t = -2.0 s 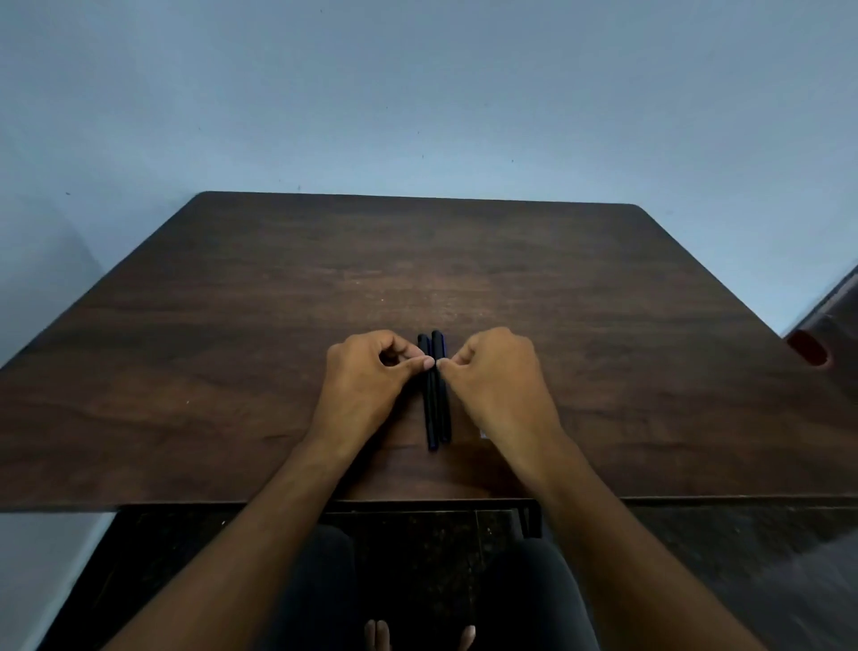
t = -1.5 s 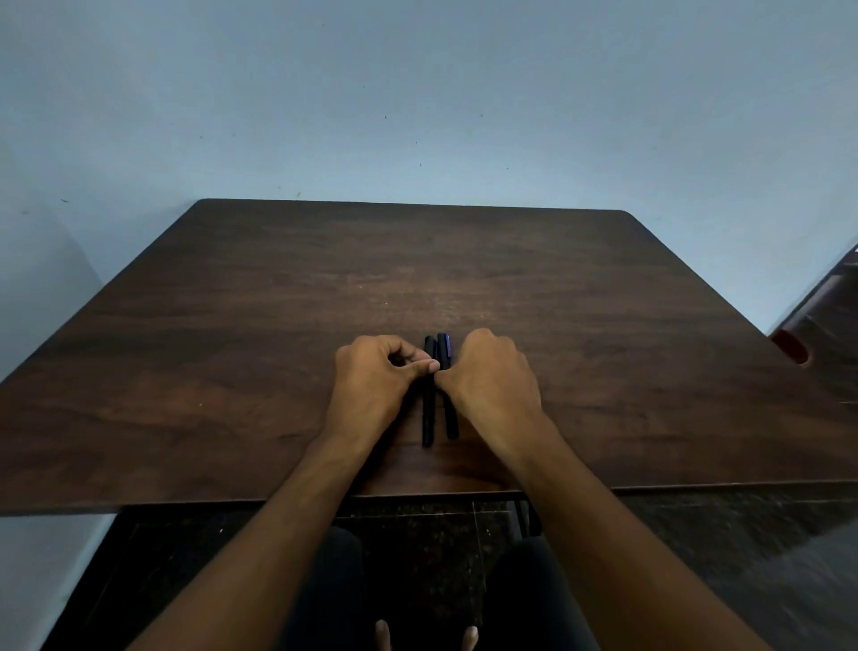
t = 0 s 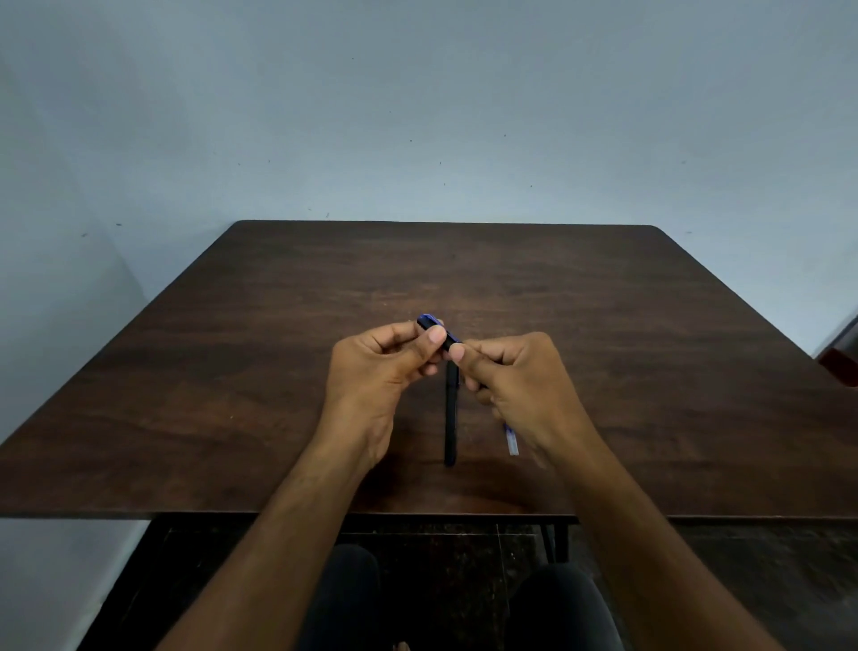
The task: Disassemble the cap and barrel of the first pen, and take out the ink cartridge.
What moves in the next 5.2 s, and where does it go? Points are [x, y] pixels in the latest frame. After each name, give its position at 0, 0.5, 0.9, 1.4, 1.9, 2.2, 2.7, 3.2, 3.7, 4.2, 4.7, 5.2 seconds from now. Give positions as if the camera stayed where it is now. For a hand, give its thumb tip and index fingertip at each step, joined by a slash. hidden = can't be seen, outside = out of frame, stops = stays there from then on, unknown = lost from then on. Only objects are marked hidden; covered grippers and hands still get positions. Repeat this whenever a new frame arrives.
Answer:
black pen barrel: [457, 348] [456, 353] [481, 396] [474, 407] [460, 418] [461, 421] [454, 422] [453, 415] [453, 408] [450, 407] [452, 408] [458, 408]
black pen cap with blue clip: [432, 326] [429, 329] [422, 339] [389, 330] [357, 380] [358, 383] [355, 396] stops
black pen grip with blue tip: hidden hidden hidden [428, 362] [412, 367] [414, 371] [409, 366] [407, 364] [404, 359] [402, 358] [401, 354] [406, 351]
left hand: [441, 334]/[441, 329] [439, 337]/[443, 331] [421, 341]/[425, 333] [390, 331]/[378, 313] [364, 371]/[352, 355] [370, 375]/[357, 364] [366, 345]/[368, 342] [406, 349]/[414, 349] [403, 345]/[409, 351] [401, 343]/[405, 349] [409, 348]/[416, 348] [413, 343]/[422, 330]
right hand: [455, 343]/[464, 391] [447, 345]/[439, 370] [461, 364]/[439, 380] [455, 376]/[433, 394] [438, 383]/[415, 401] [438, 386]/[416, 404] [431, 388]/[408, 403] [425, 379]/[408, 403] [423, 375]/[408, 395] [422, 372]/[407, 394] [421, 373]/[406, 393] [426, 370]/[413, 384]

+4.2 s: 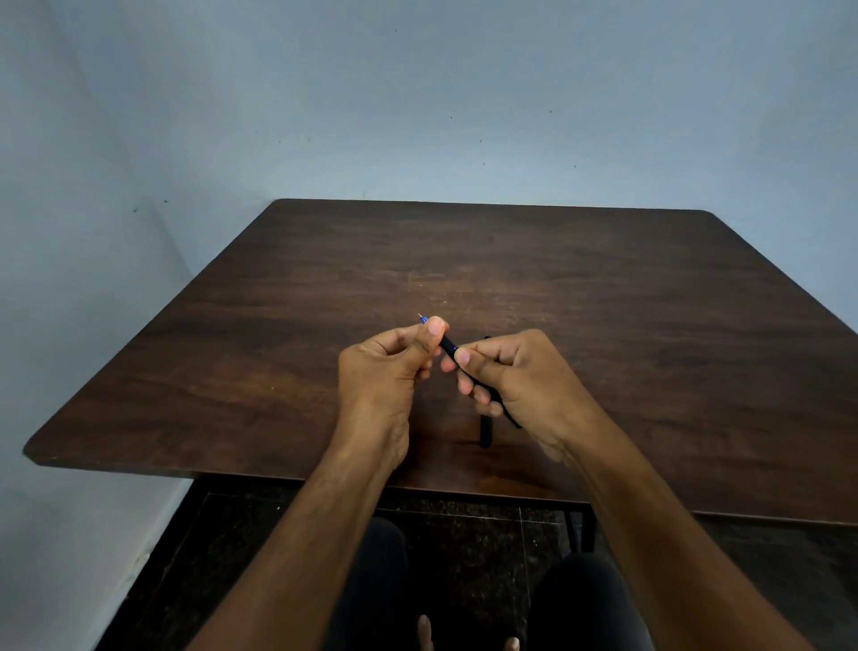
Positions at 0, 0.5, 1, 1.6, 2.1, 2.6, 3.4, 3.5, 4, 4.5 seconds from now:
black pen grip with blue tip: [441, 338] [441, 333] [447, 331] [442, 332] [442, 328] [439, 333] [436, 334] [435, 331] [415, 312] [383, 344]
left hand: [442, 322]/[443, 329] [450, 327]/[456, 328] [455, 323]/[463, 310] [453, 324]/[456, 313] [448, 329]/[443, 325] [448, 325]/[440, 326] [451, 317]/[431, 339] [448, 315]/[435, 338] [421, 292]/[419, 308] [398, 333]/[392, 325]
right hand: [460, 353]/[445, 374] [460, 354]/[444, 373] [465, 351]/[452, 365] stops

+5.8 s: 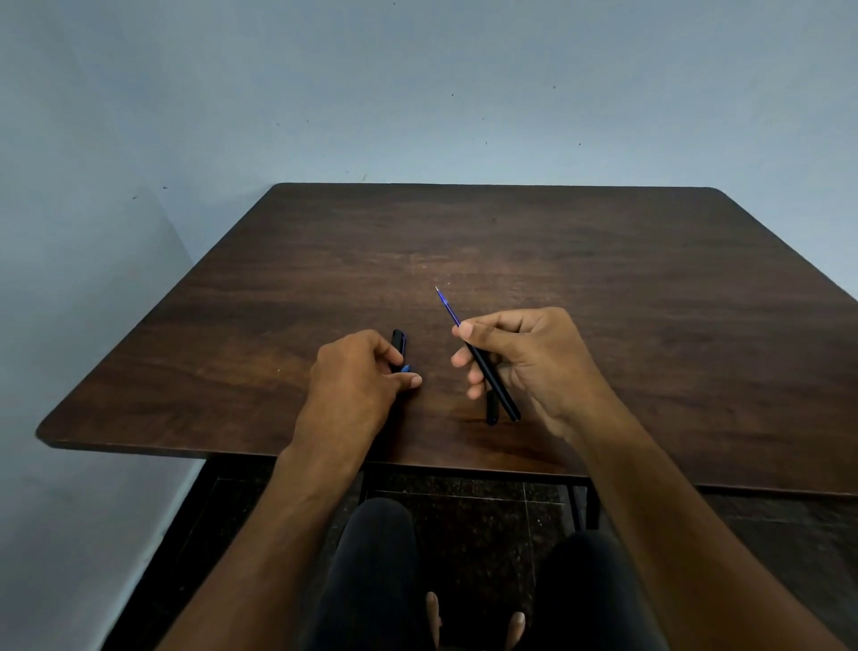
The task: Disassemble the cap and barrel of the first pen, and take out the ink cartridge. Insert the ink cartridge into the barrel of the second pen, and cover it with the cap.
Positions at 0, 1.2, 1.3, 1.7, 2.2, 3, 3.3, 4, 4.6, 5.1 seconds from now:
black pen barrel: [492, 377] [501, 377] [501, 377] [501, 379] [498, 381] [456, 387] [430, 388] [432, 387] [445, 382] [470, 353]
black pen grip with blue tip: [404, 369] hidden hidden [395, 385] [395, 385] [395, 385] [395, 385] [395, 385] [395, 385] hidden
blue ink cartridge: [449, 310] [455, 312] [456, 315] [444, 308] [408, 285] [281, 354] [281, 337] [284, 337] [280, 357] [276, 375]
left hand: [422, 378]/[400, 363] [459, 313]/[456, 313] [452, 310]/[449, 311] [418, 279]/[419, 287] [382, 258]/[386, 264] [305, 311]/[296, 319] [295, 333]/[285, 340] [299, 334]/[281, 340] [338, 312]/[332, 313] [454, 327]/[451, 328]
right hand: [463, 329]/[457, 338] [470, 335]/[460, 332] [470, 335]/[460, 332] [466, 339]/[459, 336] [464, 343]/[455, 338] [415, 346]/[405, 344] [391, 350]/[382, 347] [395, 349]/[387, 347] [414, 340]/[400, 339] [474, 311]/[467, 303]

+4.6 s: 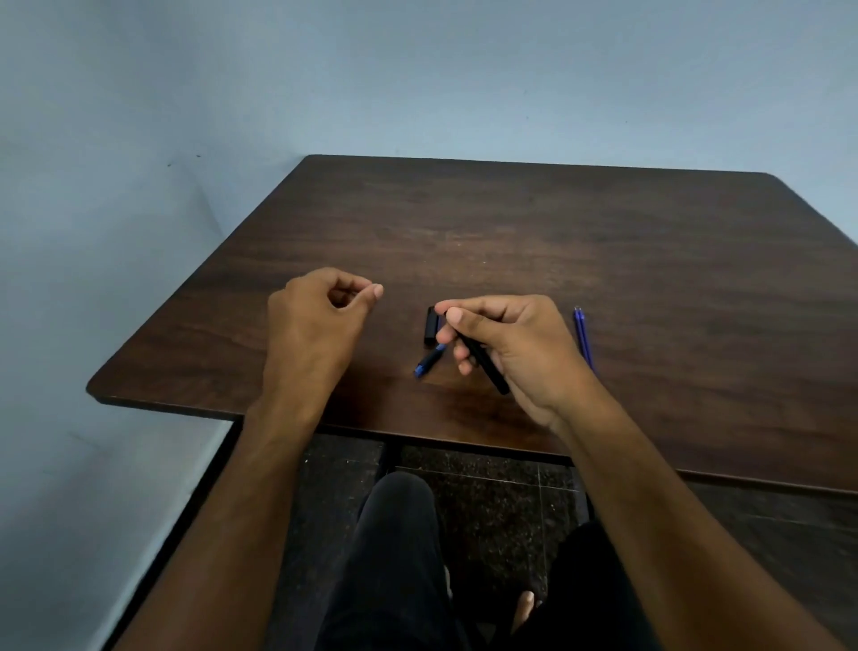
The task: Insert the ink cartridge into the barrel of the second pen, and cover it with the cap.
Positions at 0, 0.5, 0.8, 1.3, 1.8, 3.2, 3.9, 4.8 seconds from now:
black pen barrel: [484, 360] [512, 332] [523, 335] [552, 328] [548, 333] [535, 340] [516, 338] [513, 333]
blue ink cartridge: [317, 328] [311, 345] stops
blue ink cartridge: [587, 344] [587, 344] [587, 344] [587, 344] [587, 344] [609, 317] [598, 288] [574, 294]
left hand: [379, 285]/[372, 285] [498, 305]/[494, 305] [544, 312]/[539, 303] [562, 330]/[554, 322] [556, 336]/[547, 325] [544, 347]/[534, 337] [528, 348]/[525, 322] [522, 342]/[516, 318]
right hand: [455, 316]/[440, 315] [518, 289]/[511, 281] [550, 294]/[542, 288] [602, 330]/[615, 353] [574, 334]/[606, 346] [581, 333]/[617, 344] [591, 288]/[604, 268] [537, 311]/[549, 302]

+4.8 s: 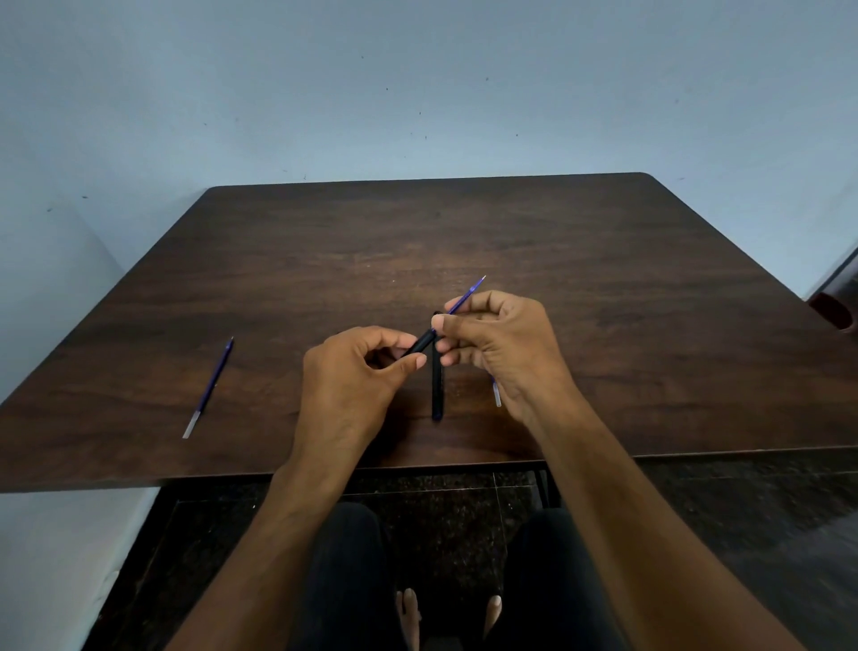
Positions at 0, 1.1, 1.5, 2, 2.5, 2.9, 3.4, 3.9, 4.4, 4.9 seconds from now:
black pen barrel: [413, 349] [369, 354] [301, 348] [289, 355] [303, 359] [312, 361] [313, 360] [320, 358] stops
black pen grip with blue tip: hidden hidden [337, 388] [332, 389] [395, 314] [394, 320] [411, 319] [397, 330] [381, 341] [374, 341]
blue ink cartridge: [457, 306] [402, 323] [335, 313] [333, 323] [350, 331] [361, 338] [361, 337] [362, 343] hidden hidden
left hand: [423, 357]/[415, 335] [383, 360]/[372, 340] [313, 352]/[303, 334] [302, 356]/[297, 338] [314, 361]/[313, 343] [323, 363]/[323, 345] [323, 364]/[324, 345] [323, 360]/[331, 343] [333, 362]/[340, 351] [334, 367]/[333, 347]
right hand: [434, 325]/[445, 315] [409, 297]/[417, 314] [383, 327]/[387, 334] [334, 388]/[314, 376] [390, 323]/[380, 305] [383, 326]/[382, 316] [393, 329]/[387, 320] [383, 341]/[375, 330] [367, 355]/[367, 341] [354, 343]/[362, 345]

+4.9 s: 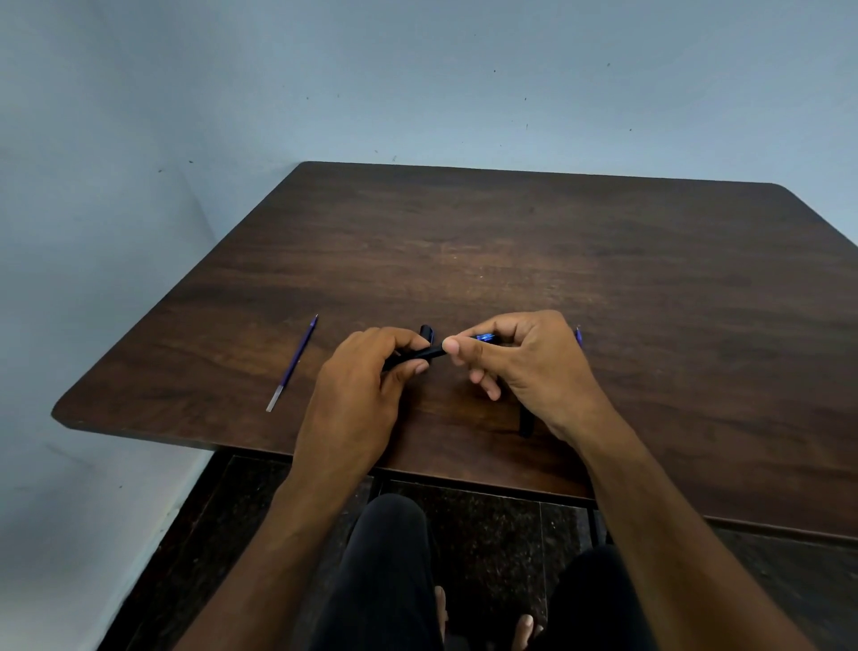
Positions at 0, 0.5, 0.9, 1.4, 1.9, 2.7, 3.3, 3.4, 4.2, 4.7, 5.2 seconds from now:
right hand: [448, 342]/[453, 344] [455, 333]/[461, 336] [460, 345]/[463, 332] [455, 352]/[461, 325] [451, 350]/[461, 315] [461, 341]/[460, 325] [460, 348]/[459, 328] [456, 344]/[460, 331] [455, 331]/[466, 337] [455, 334]/[464, 337] [456, 344]/[460, 331]

